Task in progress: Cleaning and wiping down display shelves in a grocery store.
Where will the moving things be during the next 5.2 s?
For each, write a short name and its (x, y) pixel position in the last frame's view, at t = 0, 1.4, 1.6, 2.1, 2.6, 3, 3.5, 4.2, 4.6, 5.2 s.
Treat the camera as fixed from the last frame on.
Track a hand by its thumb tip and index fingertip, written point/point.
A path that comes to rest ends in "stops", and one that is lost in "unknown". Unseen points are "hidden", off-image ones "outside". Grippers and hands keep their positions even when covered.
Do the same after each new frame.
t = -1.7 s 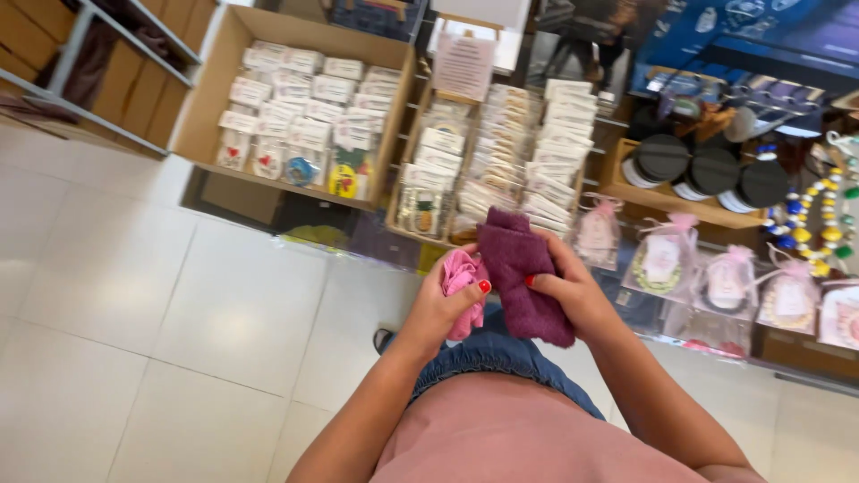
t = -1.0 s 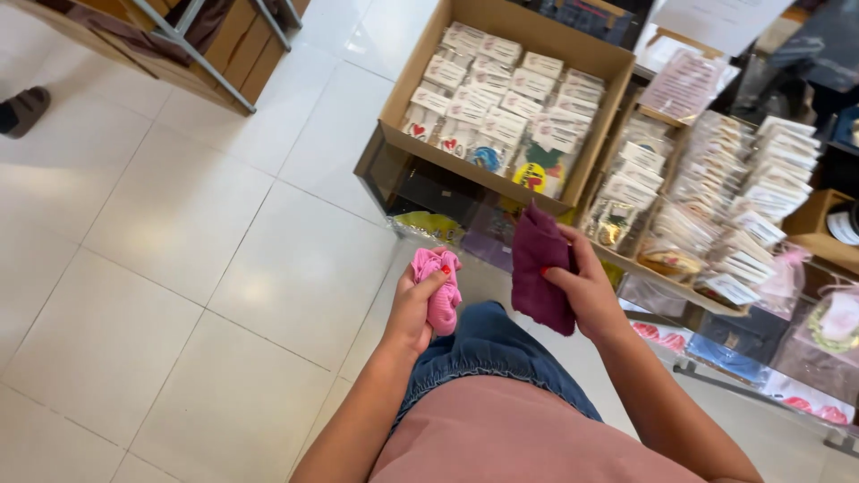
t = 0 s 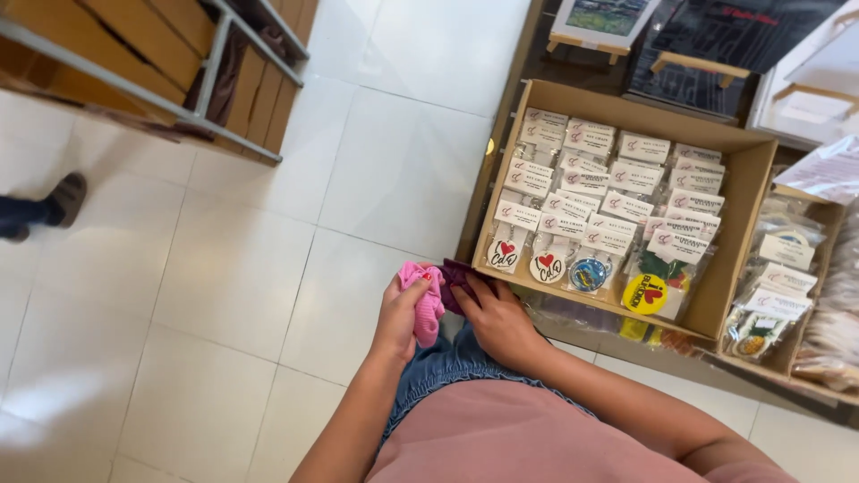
pink cloth: (425, 299) (388, 109) (402, 95) (533, 92) (536, 89) outside outside outside outside outside
dark purple cloth: (459, 282) (491, 141) (490, 142) (486, 151) (476, 121) (516, 64) outside outside outside outside
left hand: (424, 277)/(431, 266) (405, 93)/(416, 100) (424, 77)/(432, 86) (539, 108)/(559, 92) (534, 95)/(546, 95) outside outside outside outside outside
right hand: (478, 314)/(457, 286) (468, 175)/(492, 147) (467, 180)/(488, 149) (458, 180)/(484, 153) (458, 120)/(483, 106) (491, 68)/(512, 65) outside outside outside outside

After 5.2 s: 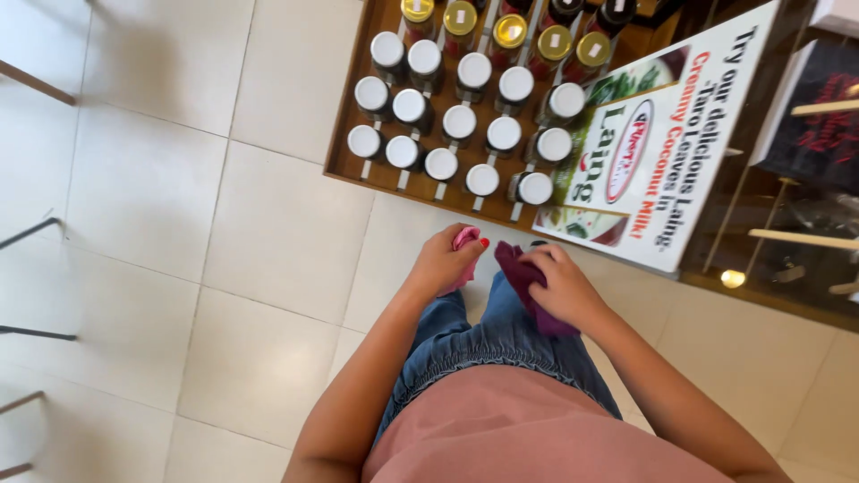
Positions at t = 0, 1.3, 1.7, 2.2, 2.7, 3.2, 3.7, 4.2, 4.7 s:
pink cloth: (464, 252) (401, 188) (357, 165) (256, 139) (206, 125) (220, 72) outside outside outside
dark purple cloth: (528, 284) (477, 220) (459, 217) (361, 187) (333, 169) (339, 49) outside (403, 28) outside
left hand: (483, 242)/(478, 238) (415, 181)/(408, 177) (374, 154)/(373, 156) (272, 133)/(271, 133) (219, 117)/(224, 123) (236, 62)/(242, 70) outside (377, 17)/(398, 22) outside
right hand: (534, 286)/(523, 260) (468, 229)/(493, 208) (458, 224)/(464, 208) (359, 193)/(368, 181) (336, 171)/(347, 165) (327, 63)/(336, 42) outside (373, 21)/(382, 31) outside

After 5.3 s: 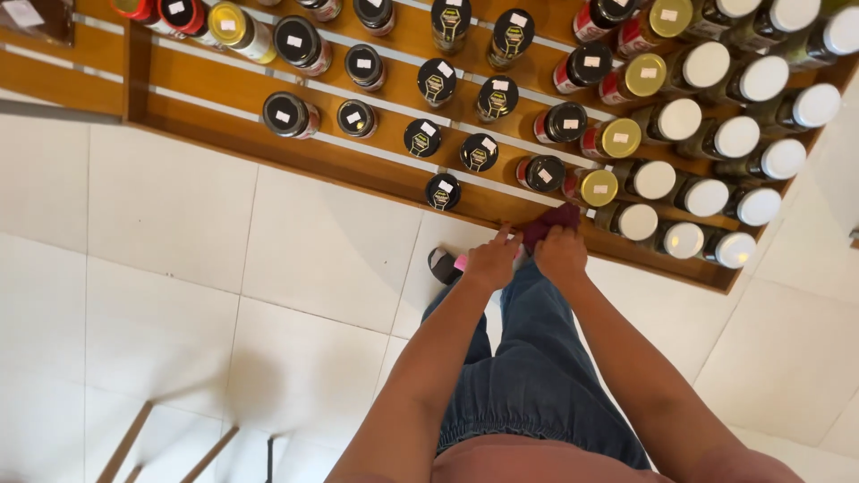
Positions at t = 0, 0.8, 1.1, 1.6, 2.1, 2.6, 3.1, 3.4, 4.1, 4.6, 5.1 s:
pink cloth: (463, 262) (451, 238) (400, 210) (342, 183) (332, 180) (260, 139) (265, 139) (235, 137) (255, 152) (193, 106) outside
dark purple cloth: (550, 224) (499, 218) (464, 246) (368, 183) (357, 171) (383, 181) (316, 171) (309, 162) (281, 67) (289, 55) outside
left hand: (503, 264)/(518, 233) (453, 244)/(459, 227) (402, 219)/(403, 213) (345, 191)/(347, 176) (338, 189)/(342, 174) (281, 155)/(266, 141) (292, 149)/(274, 101) (264, 153)/(240, 107) (271, 145)/(287, 118) (217, 93)/(233, 86) outside
right hand: (540, 241)/(555, 236) (500, 237)/(504, 210) (463, 266)/(463, 239) (380, 209)/(373, 178) (348, 194)/(360, 166) (376, 195)/(391, 179) (317, 187)/(320, 164) (311, 185)/(312, 157) (285, 94)/(274, 63) (304, 81)/(285, 52) (20, 2)/outside

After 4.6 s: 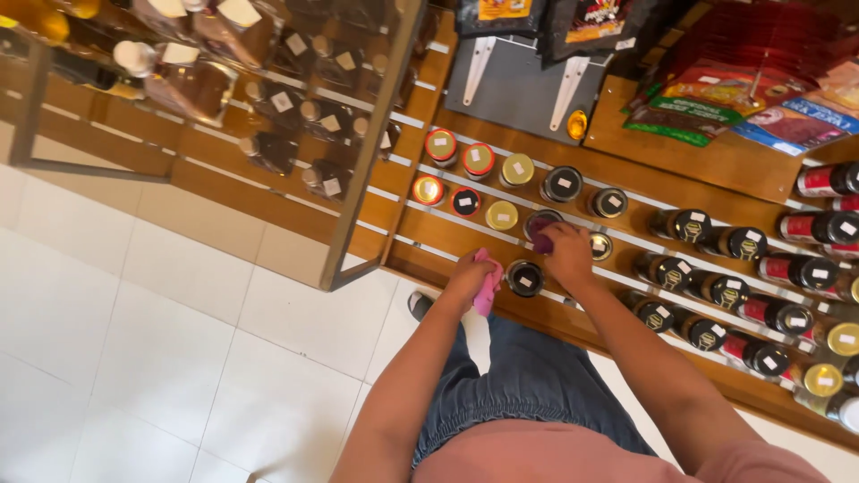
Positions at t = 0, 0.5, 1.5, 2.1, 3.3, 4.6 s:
pink cloth: (486, 282) (386, 268) (226, 191) (227, 191) (192, 181) (192, 181)
dark purple cloth: (542, 235) (426, 206) (270, 217) (284, 212) (227, 197) (282, 206)
left hand: (493, 266)/(497, 257) (384, 252)/(400, 236) (229, 196)/(214, 160) (215, 170)/(207, 147) (221, 217)/(246, 193) (265, 203)/(264, 192)
right hand: (552, 255)/(540, 233) (437, 235)/(440, 196) (294, 220)/(308, 201) (315, 207)/(320, 187) (264, 199)/(259, 143) (329, 212)/(340, 190)

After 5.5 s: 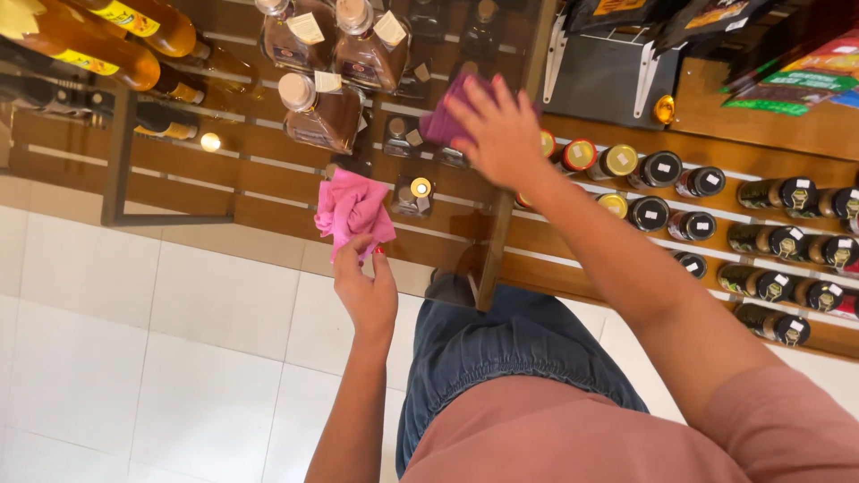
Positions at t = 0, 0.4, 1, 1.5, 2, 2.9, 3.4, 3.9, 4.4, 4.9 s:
pink cloth: (353, 211) (353, 211) (364, 203) (365, 219) (375, 209) (354, 235) (355, 212) (357, 210) (360, 208) (362, 241)
dark purple cloth: (463, 113) (458, 172) (468, 183) (453, 125) (461, 134) stops
left hand: (378, 255)/(371, 240) (376, 269)/(371, 256) (373, 230)/(363, 193) (357, 223)/(358, 206) (357, 220)/(378, 197) (333, 246)/(362, 234) (340, 231)/(369, 205) (335, 233)/(355, 186) (327, 225)/(334, 185) (344, 226)/(353, 217)
right hand: (455, 145)/(449, 98) (441, 219)/(436, 165) (449, 214)/(452, 171) (426, 151)/(439, 100) (392, 213)/(392, 187) (425, 185)/(429, 165) (371, 237)/(400, 186) (373, 246)/(423, 183) (375, 256)/(391, 210) (396, 242)/(398, 227)

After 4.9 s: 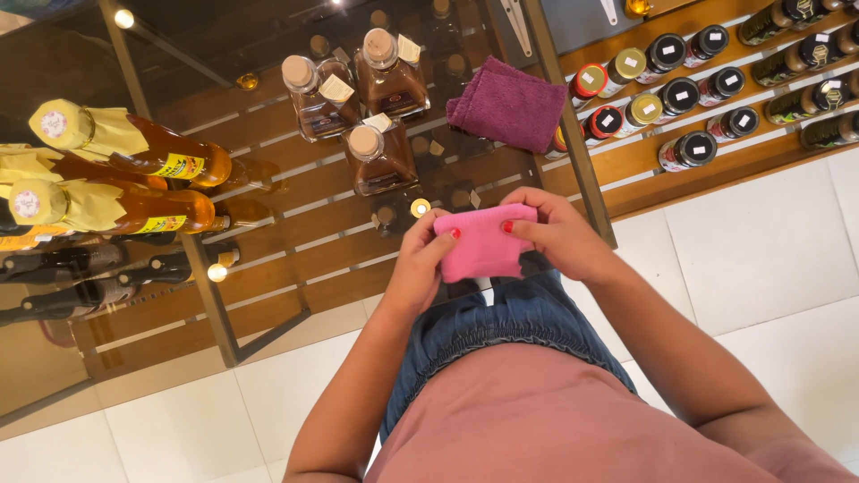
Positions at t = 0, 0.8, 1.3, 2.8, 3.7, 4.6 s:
pink cloth: (482, 243) (468, 241) (471, 245) (329, 323) (324, 336) (455, 221)
dark purple cloth: (509, 106) (509, 106) (472, 128) (391, 245) (368, 275) (520, 145)
left hand: (457, 240)/(458, 229) (440, 249)/(441, 222) (448, 251)/(455, 223) (314, 327)/(314, 311) (311, 339)/(309, 322) (474, 243)/(472, 215)
right hand: (511, 227)/(503, 214) (525, 161)/(520, 142) (454, 155)/(456, 103) (384, 275)/(366, 229) (359, 329)/(331, 304) (504, 178)/(498, 136)

